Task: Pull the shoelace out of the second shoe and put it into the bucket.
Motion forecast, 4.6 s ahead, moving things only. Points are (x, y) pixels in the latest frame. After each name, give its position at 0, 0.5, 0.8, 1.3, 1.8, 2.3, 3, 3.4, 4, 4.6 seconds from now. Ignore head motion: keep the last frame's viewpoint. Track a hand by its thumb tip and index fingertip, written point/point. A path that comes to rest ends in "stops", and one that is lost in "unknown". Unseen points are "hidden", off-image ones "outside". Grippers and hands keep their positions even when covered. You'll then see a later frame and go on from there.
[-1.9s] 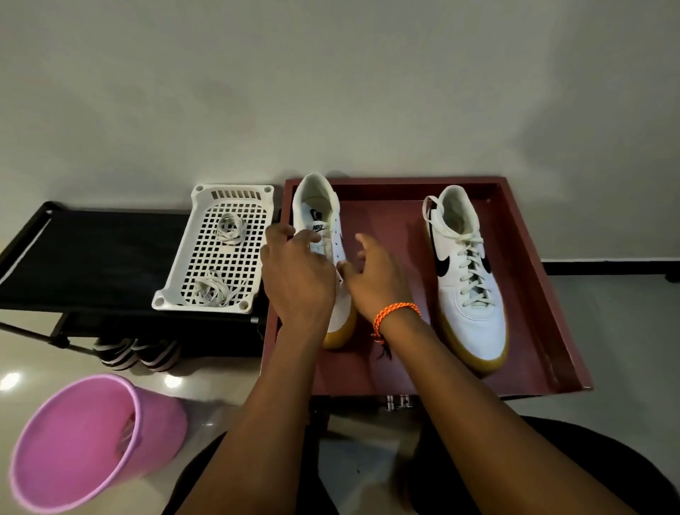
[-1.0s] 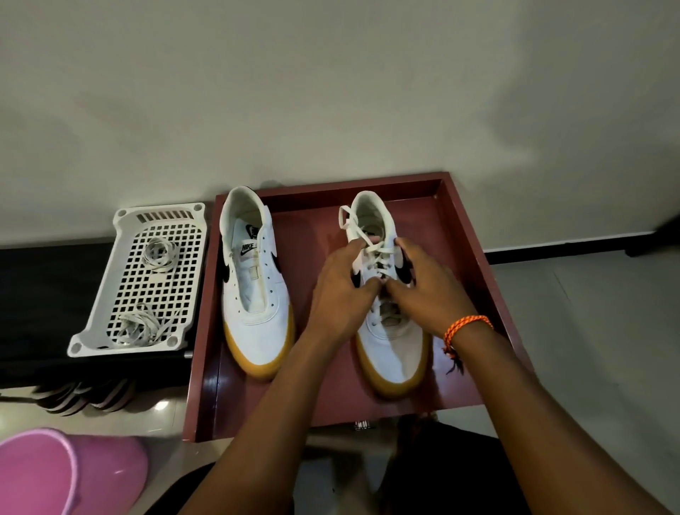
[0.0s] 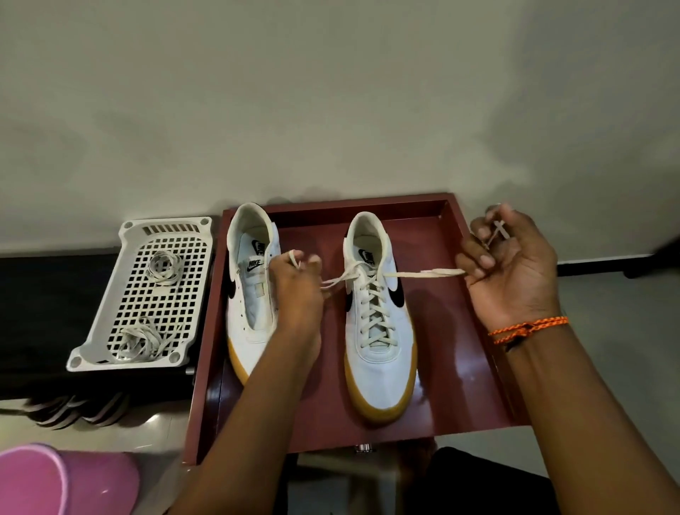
left hand: (312, 262)/(307, 256) (348, 263)/(332, 260) (323, 246)/(325, 263) (350, 269)/(364, 244) (377, 294)/(364, 272) (380, 291)/(362, 275) (376, 291)/(368, 263) (377, 299)/(363, 273) (370, 296)/(362, 268) (377, 298)/(363, 267)
right hand: (501, 207)/(494, 221) (399, 273)/(395, 263) (395, 276)/(391, 273) (382, 281)/(372, 253) (375, 292)/(381, 279) (380, 292)/(381, 280) (371, 276)/(364, 282) (384, 270)/(378, 278) (373, 281)/(361, 280) (402, 259)/(388, 259)

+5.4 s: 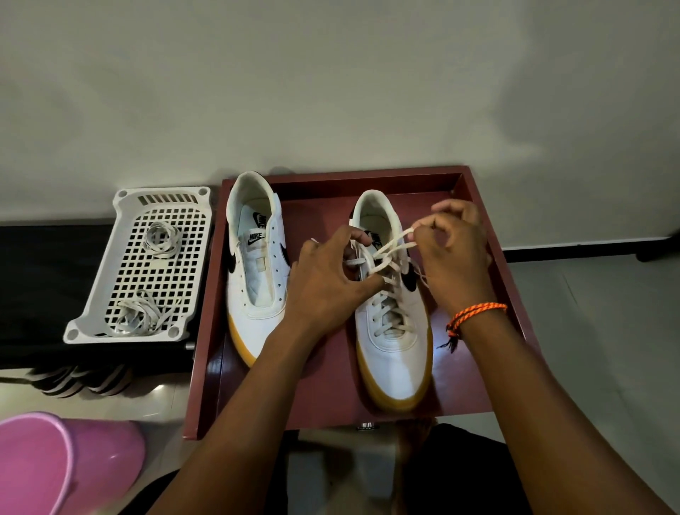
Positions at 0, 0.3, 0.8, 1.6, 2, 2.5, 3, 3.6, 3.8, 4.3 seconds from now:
white shoelace: (387, 265) (370, 265) (374, 265) (371, 264) (385, 267) (388, 266) (395, 266) (386, 264) stops
left hand: (385, 277)/(370, 241) (380, 275)/(369, 241) (380, 275)/(368, 242) (381, 274)/(370, 238) (382, 276)/(369, 242) (384, 272)/(370, 246) (390, 267)/(383, 250) (387, 246)/(383, 245) (383, 243)/(384, 242) (340, 228)/(339, 210)
right hand: (419, 228)/(407, 235) (382, 260)/(371, 260) (392, 249)/(370, 245) (382, 262)/(375, 263) (419, 233)/(410, 241) (410, 237)/(397, 238) (508, 192)/(489, 197) (390, 262)/(389, 249) (387, 265)/(393, 254) (459, 212)/(449, 209)

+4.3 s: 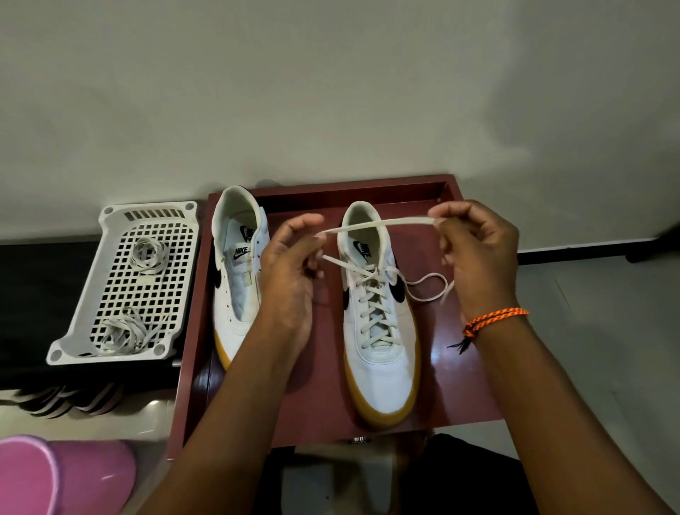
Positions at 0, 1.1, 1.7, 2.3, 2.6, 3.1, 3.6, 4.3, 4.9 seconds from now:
left hand: (325, 241)/(323, 222) (378, 265)/(380, 263) (377, 266)/(375, 260) (377, 268)/(375, 263) (357, 240)/(364, 247) (364, 255)/(367, 260) (312, 228)/(328, 235) (333, 240)/(338, 227) (367, 254)/(368, 262)
right hand: (442, 222)/(432, 219) (379, 284)/(379, 256) (380, 284)/(381, 257) (380, 284)/(379, 260) (375, 282)/(380, 252) (377, 282)/(379, 255) (376, 283)/(382, 260) (373, 283)/(379, 259) (376, 281)/(377, 245)

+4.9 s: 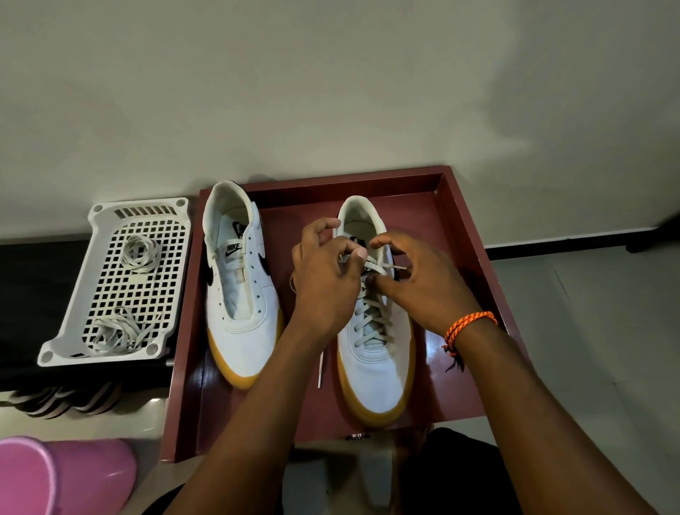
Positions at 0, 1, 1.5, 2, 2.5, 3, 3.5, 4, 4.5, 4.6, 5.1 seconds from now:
white shoelace: (369, 275) (365, 277) (365, 271) (376, 287) (371, 298) (368, 290) (369, 287) (367, 294) (370, 295) (371, 295) (365, 286)
left hand: (361, 249)/(362, 257) (340, 230)/(355, 250) (320, 240)/(335, 232) (327, 246)/(341, 228) (365, 262)/(369, 254) (356, 262)/(368, 255) (329, 263)/(359, 261) (350, 263)/(369, 264) (366, 265)/(376, 266) (369, 267)/(376, 269) (366, 249)/(372, 259)
right hand: (370, 276)/(371, 240) (372, 276)/(373, 239) (361, 254)/(363, 259) (526, 170)/(524, 162) (398, 269)/(387, 220) (371, 290)/(373, 255) (377, 284)/(375, 244) (371, 282)/(368, 243) (376, 280)/(372, 257) (373, 280)/(371, 258) (368, 285)/(373, 256)

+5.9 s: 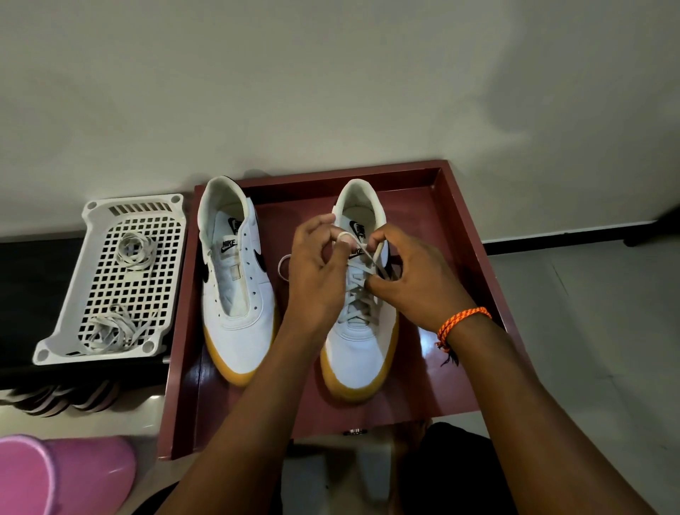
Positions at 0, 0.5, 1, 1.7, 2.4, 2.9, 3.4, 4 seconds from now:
white shoelace: (359, 279) (361, 278) (364, 283) (362, 283) (363, 285) (360, 285) (351, 277) (344, 276)
left hand: (348, 235)/(355, 239) (361, 253)/(362, 255) (361, 252)/(363, 249) (360, 259)/(361, 256) (359, 257)/(362, 258) (355, 249)/(356, 246) (326, 228)/(336, 222) (279, 217)/(287, 217)

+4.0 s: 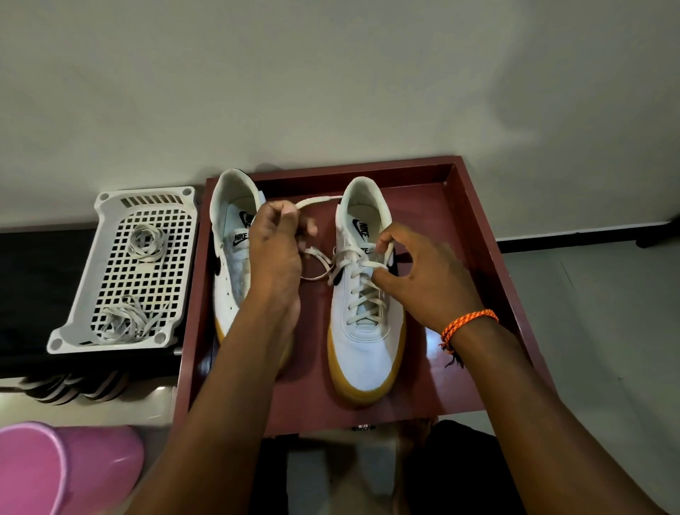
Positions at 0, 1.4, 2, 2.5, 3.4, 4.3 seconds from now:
white shoelace: (356, 272) (370, 277) (354, 282) (359, 284) (353, 283) (358, 285)
left hand: (292, 211)/(300, 212) (339, 232)/(353, 229) (342, 242)/(340, 205) stops
right hand: (374, 271)/(381, 256) (447, 214)/(442, 229) (357, 262)/(357, 270) (373, 240)/(361, 227) (355, 256)/(349, 261) (369, 245)/(357, 239)

